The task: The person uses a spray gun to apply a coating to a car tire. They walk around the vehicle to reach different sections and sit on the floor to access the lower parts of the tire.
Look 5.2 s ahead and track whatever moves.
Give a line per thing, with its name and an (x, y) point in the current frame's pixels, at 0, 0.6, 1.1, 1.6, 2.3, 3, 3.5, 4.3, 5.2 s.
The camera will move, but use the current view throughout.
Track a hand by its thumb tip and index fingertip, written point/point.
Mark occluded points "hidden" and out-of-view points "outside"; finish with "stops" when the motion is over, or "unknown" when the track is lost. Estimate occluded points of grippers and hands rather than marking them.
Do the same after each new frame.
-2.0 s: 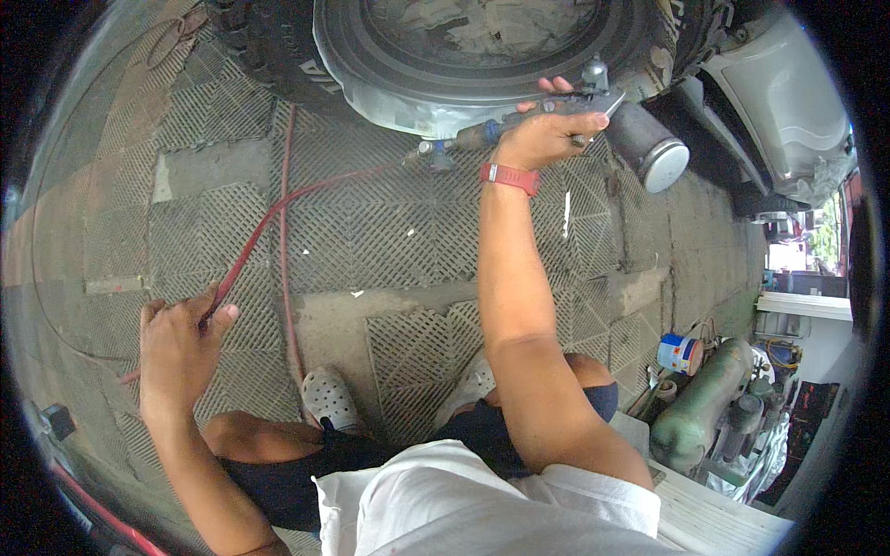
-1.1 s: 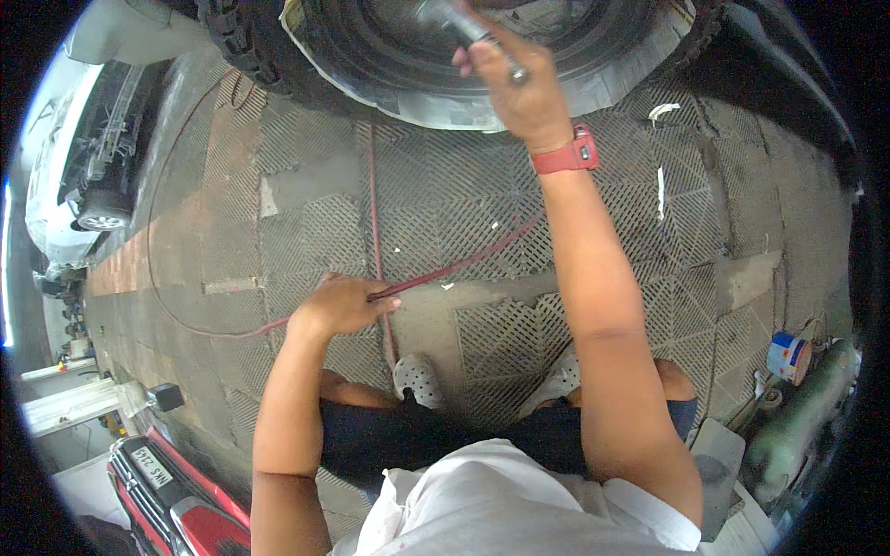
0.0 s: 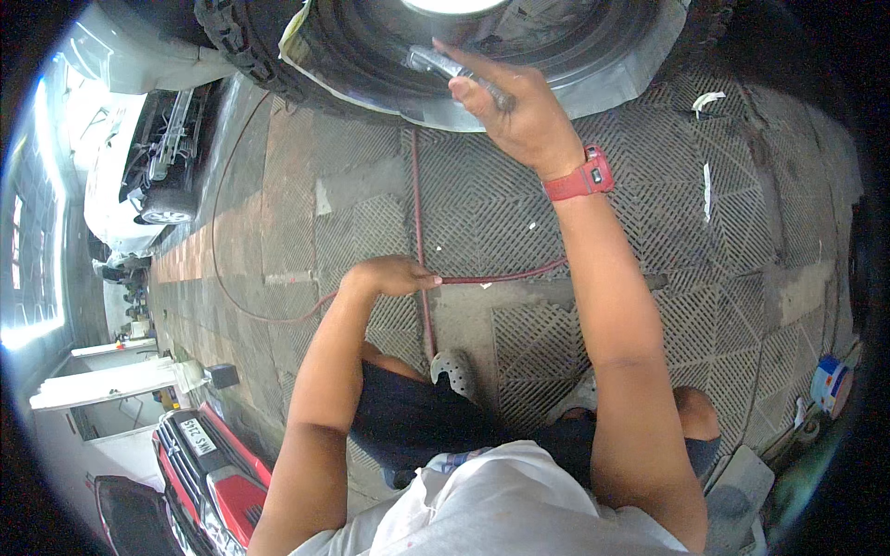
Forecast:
spray gun with metal cup: (456, 69) (506, 27) (432, 82) (481, 77) (495, 75) (543, 71) (589, 47) (576, 45) (614, 42)
red air hose: (445, 281) (425, 272) (435, 292) (354, 283) (378, 291) (420, 263) (452, 245) (411, 194) (327, 175)
left hand: (441, 282)/(427, 281) (422, 278)/(409, 276) (425, 290)/(412, 286) (344, 284)/(342, 280) (364, 286)/(363, 283) (409, 259)/(404, 247) (436, 241)/(433, 226) (396, 193)/(389, 188) (315, 181)/(314, 179)
right hand: (447, 86)/(442, 49) (474, 18)/outside (426, 90)/(422, 72) outside/(441, 23) (494, 48)/(486, 73) (538, 47)/(543, 77) (562, 54)/(596, 61) (567, 32)/(589, 27) (640, 43)/(630, 18)

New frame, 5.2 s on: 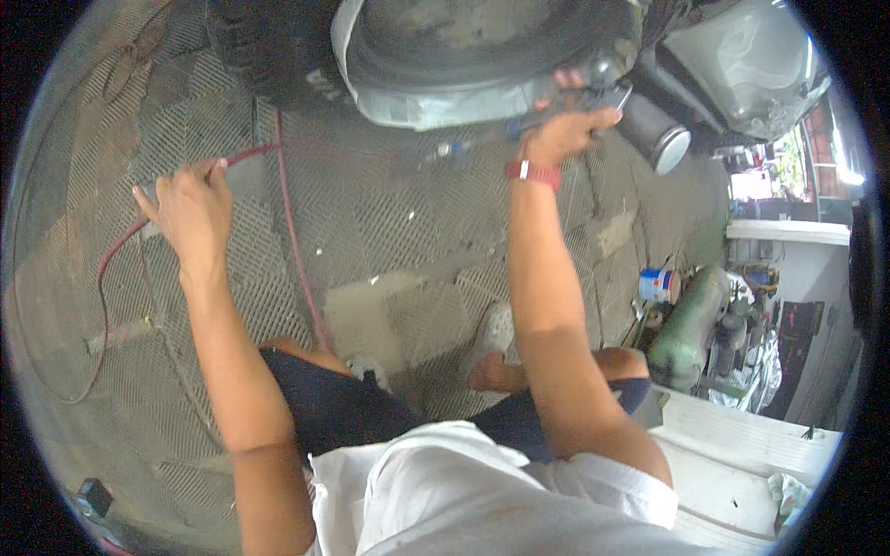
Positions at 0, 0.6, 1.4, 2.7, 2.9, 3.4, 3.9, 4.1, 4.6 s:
spray gun with metal cup: (591, 100) (536, 52) (600, 92) (538, 119) (473, 122) (435, 88) (554, 65) (521, 49) (525, 45)
red air hose: (234, 158) (298, 202) (314, 227) (342, 246) (298, 243) (347, 267) (319, 250) (339, 264) (322, 265)
left hand: (218, 166)/(210, 164) (280, 196)/(268, 199) (299, 217)/(288, 217) (329, 237)/(315, 234) (291, 228)/(278, 224) (341, 276)/(334, 268) (327, 267)/(310, 261) (338, 279)/(323, 273) (322, 274)/(307, 271)
right hand: (623, 115)/(598, 86) (568, 78)/(537, 31) (607, 89)/(585, 89) (537, 114)/(524, 124) (485, 115)/(456, 125) (435, 101)/(428, 72) (559, 64)/(538, 32) (517, 61)/(512, 31) (522, 57)/(527, 26)

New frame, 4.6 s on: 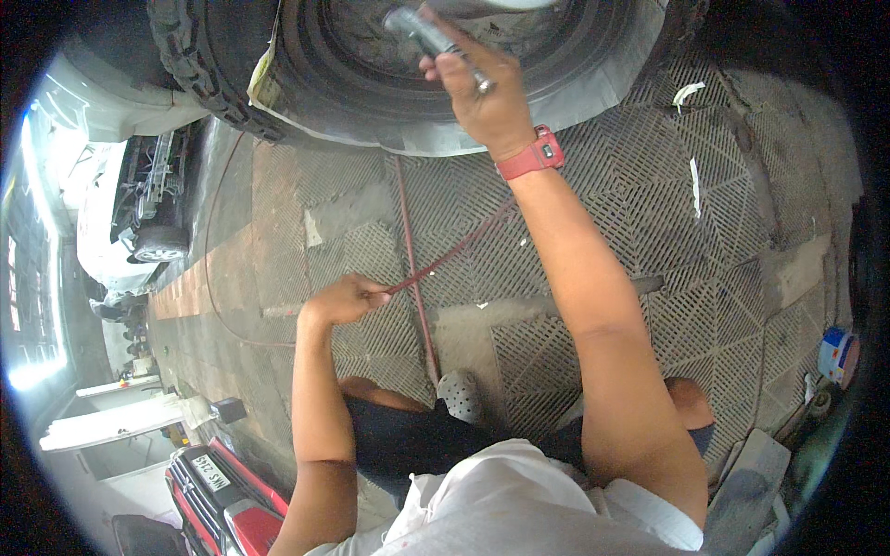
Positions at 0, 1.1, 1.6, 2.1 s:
spray gun with metal cup: (438, 42) (479, 21) (627, 40) (408, 66)
red air hose: (396, 289) (366, 289) (351, 285) (377, 292)
left hand: (389, 297)/(387, 292) (358, 297)/(356, 290) (340, 298)/(341, 294) (364, 301)/(363, 296)
right hand: (432, 61)/(431, 16) (490, 43)/outside (652, 62)/(584, 30) (404, 94)/(398, 38)

